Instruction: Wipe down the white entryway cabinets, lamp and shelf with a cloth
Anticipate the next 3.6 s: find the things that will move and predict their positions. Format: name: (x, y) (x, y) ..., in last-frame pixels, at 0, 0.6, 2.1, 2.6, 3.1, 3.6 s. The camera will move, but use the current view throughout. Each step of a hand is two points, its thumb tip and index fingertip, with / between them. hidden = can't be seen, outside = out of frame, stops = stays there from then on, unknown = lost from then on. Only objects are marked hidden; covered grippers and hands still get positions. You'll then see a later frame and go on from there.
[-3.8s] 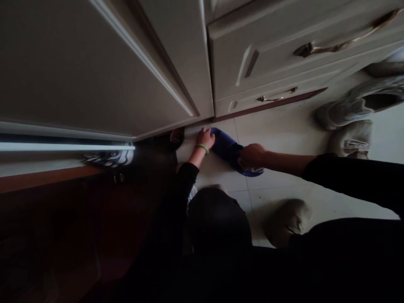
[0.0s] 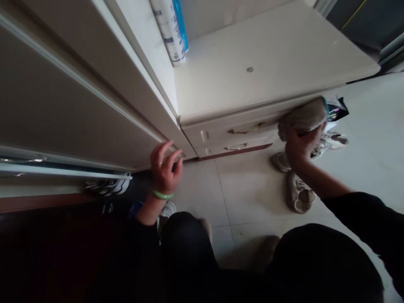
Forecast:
white cloth with blue trim: hidden (294, 118) (195, 140) (301, 113) (227, 127) (322, 144)
white drawer with brass handle: (245, 131) (245, 131) (257, 129) (247, 134) (250, 130) (244, 128)
left hand: (179, 159)/(180, 152) (188, 138)/(194, 118) (268, 143)/(271, 130) (245, 152)/(257, 141) (242, 148)/(254, 139) (237, 138)/(250, 130)

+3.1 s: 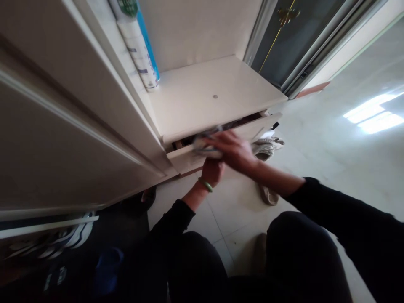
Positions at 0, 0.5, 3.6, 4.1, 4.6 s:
white cloth with blue trim: (207, 143) (273, 148) hidden (188, 170) (253, 148)
left hand: (221, 160)/(229, 151) (215, 151)/(224, 143) unknown
right hand: (215, 147)/(204, 140) (269, 138)/(274, 140) unknown

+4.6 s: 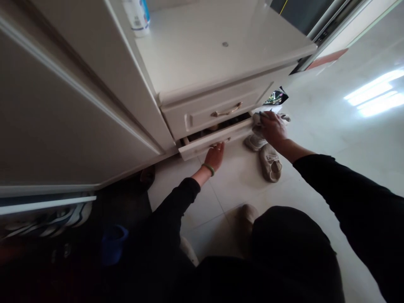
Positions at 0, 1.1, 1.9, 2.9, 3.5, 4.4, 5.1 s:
white cloth with blue trim: (260, 121) (257, 123) (216, 140) (171, 160) (213, 160) (186, 146) (238, 133)
white drawer with brass handle: (220, 139) (215, 133) (210, 132) (215, 135) stops
left hand: (217, 152)/(223, 143) (211, 146)/(218, 140) (209, 143)/(215, 136) (187, 169)/(184, 161) (208, 161)/(206, 159) (188, 161)/(179, 158) (193, 157)/(186, 155)
right hand: (259, 124)/(254, 118) (260, 121)/(262, 117) (217, 145)/(215, 140) (175, 164)/(172, 161) (216, 163)/(211, 151) (181, 154)/(188, 144) (239, 133)/(241, 128)

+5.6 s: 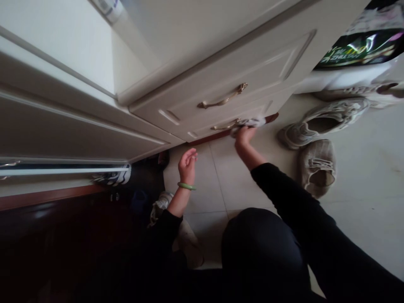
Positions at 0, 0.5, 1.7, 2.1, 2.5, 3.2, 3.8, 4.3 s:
white cloth with blue trim: (247, 125) (187, 159) (204, 147) (190, 172) (157, 177) outside (173, 159) (181, 161)
left hand: (195, 153)/(193, 150) (196, 160)/(186, 153) (199, 152)/(204, 154) (189, 168)/(187, 169) (147, 179)/(154, 170) (33, 181)/(48, 164) (134, 169)/(143, 162) (176, 177)/(176, 176)
right hand: (244, 128)/(248, 120) (186, 156)/(188, 161) (246, 155)/(235, 158) (209, 159)/(205, 160) (142, 174)/(154, 164) unknown

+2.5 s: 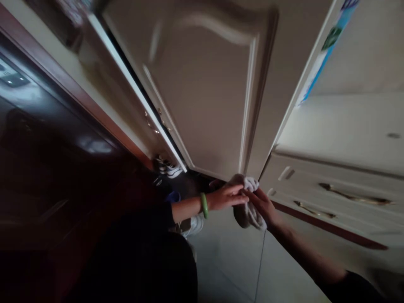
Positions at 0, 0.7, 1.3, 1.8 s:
white cloth with blue trim: (249, 200) (242, 73) (237, 192) (253, 201)
left hand: (249, 197)/(249, 193) (193, 144)/(200, 140) (212, 176)/(217, 175) (234, 209)/(231, 208)
right hand: (243, 189)/(242, 188) (237, 85)/(256, 48) (242, 191)/(245, 186) unknown

